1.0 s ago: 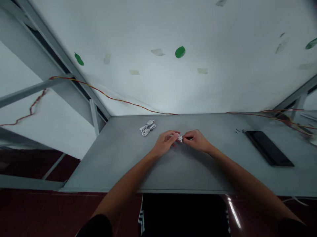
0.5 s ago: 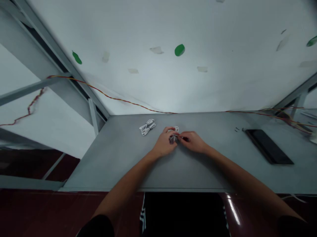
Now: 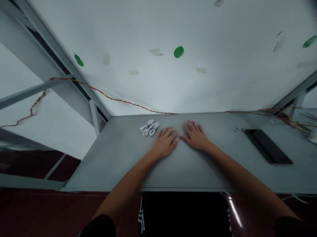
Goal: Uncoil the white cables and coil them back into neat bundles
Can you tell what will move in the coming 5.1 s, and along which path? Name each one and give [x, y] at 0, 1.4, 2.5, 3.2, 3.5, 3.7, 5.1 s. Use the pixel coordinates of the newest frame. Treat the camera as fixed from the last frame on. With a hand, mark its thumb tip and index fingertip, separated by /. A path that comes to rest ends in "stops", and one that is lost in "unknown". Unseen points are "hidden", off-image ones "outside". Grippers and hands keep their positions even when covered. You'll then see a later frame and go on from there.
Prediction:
white cable: [155, 128] [155, 128] [158, 126] [184, 132] [183, 133] stops
left hand: [175, 139]/[176, 132] [178, 137]/[177, 128] [164, 134]/[166, 128] [178, 134]/[178, 133] [175, 134]/[177, 134] [173, 134]/[178, 133] [177, 130]/[175, 129]
right hand: [180, 136]/[182, 125] [179, 137]/[182, 126] [179, 137]/[182, 127] [181, 131]/[179, 131] [179, 132]/[180, 131] [179, 132]/[180, 131] [180, 132]/[178, 127]

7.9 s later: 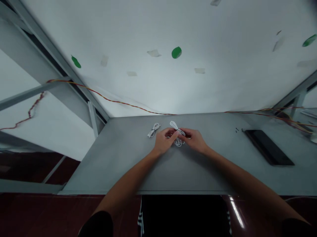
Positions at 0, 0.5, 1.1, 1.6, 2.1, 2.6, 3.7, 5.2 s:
white cable: [179, 142] [176, 138] [200, 121] [208, 125] stops
white cable: [177, 128] [167, 124] [164, 125] [183, 136] [177, 133] [177, 131] [199, 125] [199, 125]
white cable: [154, 130] [154, 130] [154, 130] [154, 130] [154, 130] [154, 130] [154, 130] [176, 131]
black twist tie: [178, 130] hidden hidden hidden hidden [179, 133] hidden [223, 127]
left hand: [177, 132]/[177, 133] [167, 125]/[168, 129] [164, 123]/[165, 128] [176, 137]/[182, 137] [175, 131]/[176, 134] [181, 134]/[178, 138] [173, 132]/[173, 133] [179, 133]/[176, 132]
right hand: [178, 136]/[175, 133] [177, 136]/[176, 128] [201, 126]/[197, 119] [181, 128]/[174, 137] [179, 140]/[176, 137] [180, 134]/[178, 127] [192, 128]/[187, 129] [177, 137]/[174, 133]

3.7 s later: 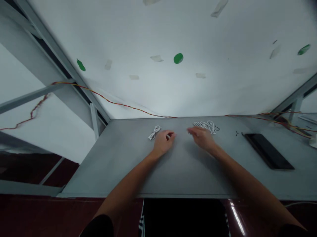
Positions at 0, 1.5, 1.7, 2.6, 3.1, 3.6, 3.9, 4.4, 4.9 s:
white cable: [155, 132] [177, 132] [178, 133] [178, 135] [178, 134] [181, 141] [177, 135] [183, 139] [195, 128]
left hand: [173, 134]/[174, 135] [180, 135]/[177, 134] [178, 135]/[175, 135] [180, 138]/[179, 142] [179, 139]/[179, 141] [179, 140]/[180, 142] [176, 138]/[177, 140] [175, 137]/[178, 138] [172, 132]/[174, 133]
right hand: [193, 130]/[188, 131] [178, 139]/[175, 135] [178, 139]/[176, 136] [181, 138]/[177, 135] [182, 137]/[178, 136] [184, 138]/[179, 138] [180, 139]/[176, 137] [187, 141]/[183, 142] [190, 129]/[188, 124]

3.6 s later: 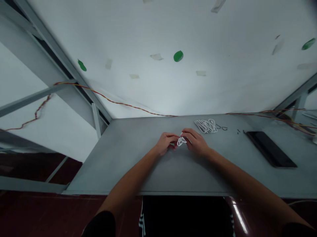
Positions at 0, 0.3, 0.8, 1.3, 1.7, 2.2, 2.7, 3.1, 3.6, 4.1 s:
white cable: [181, 140] [177, 134] [183, 138] [195, 127] [196, 126] [196, 126] [184, 135] [180, 138] [178, 139] [179, 136]
black twist tie: [180, 135] [178, 136] [175, 136] [176, 129] [188, 126] [209, 125] [229, 125] stops
left hand: [180, 139]/[181, 141] [177, 137]/[178, 139] [176, 136]/[179, 138] [173, 131]/[174, 132] [178, 137]/[181, 136] [176, 137]/[179, 136] [176, 137]/[177, 136] [178, 140]/[177, 135] [173, 139]/[175, 133] [174, 133]/[170, 128]
right hand: [184, 137]/[179, 137] [181, 138]/[177, 136] [188, 140]/[184, 141] [190, 128]/[189, 123] [191, 127]/[188, 127] [222, 122]/[222, 117] [184, 136]/[184, 135] [184, 136]/[181, 132] [186, 139]/[186, 138] [190, 128]/[190, 126]

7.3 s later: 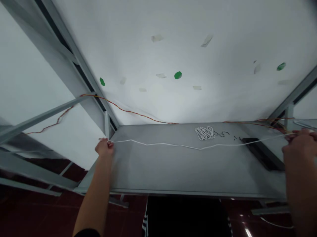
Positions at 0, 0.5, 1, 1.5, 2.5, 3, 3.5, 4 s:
white cable: [191, 147] [184, 143] [188, 151] [182, 149] [178, 148] [181, 148] [178, 146] [176, 146]
left hand: [107, 138]/[102, 141] [122, 133]/[119, 136] [168, 131]/[167, 133] [174, 133]/[174, 136] [175, 135]/[178, 141] [173, 135]/[173, 140] [174, 135]/[177, 140] [171, 132]/[168, 134]

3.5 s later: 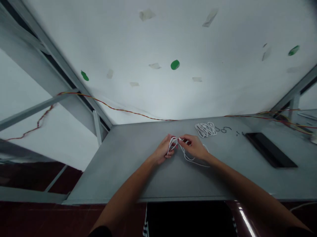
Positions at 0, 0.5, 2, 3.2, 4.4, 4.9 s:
white cable: [178, 146] [176, 148] [171, 144] [178, 145] [181, 145] [182, 152]
left hand: [174, 135]/[176, 140] [169, 132]/[166, 133] [179, 142]/[180, 146] [186, 156]/[185, 144] [187, 147]/[184, 154] [186, 150]/[182, 155]
right hand: [178, 141]/[177, 142] [180, 145]/[180, 147] [195, 128]/[192, 131] [176, 147]/[176, 140] [179, 139]/[184, 148] [181, 141]/[185, 150]

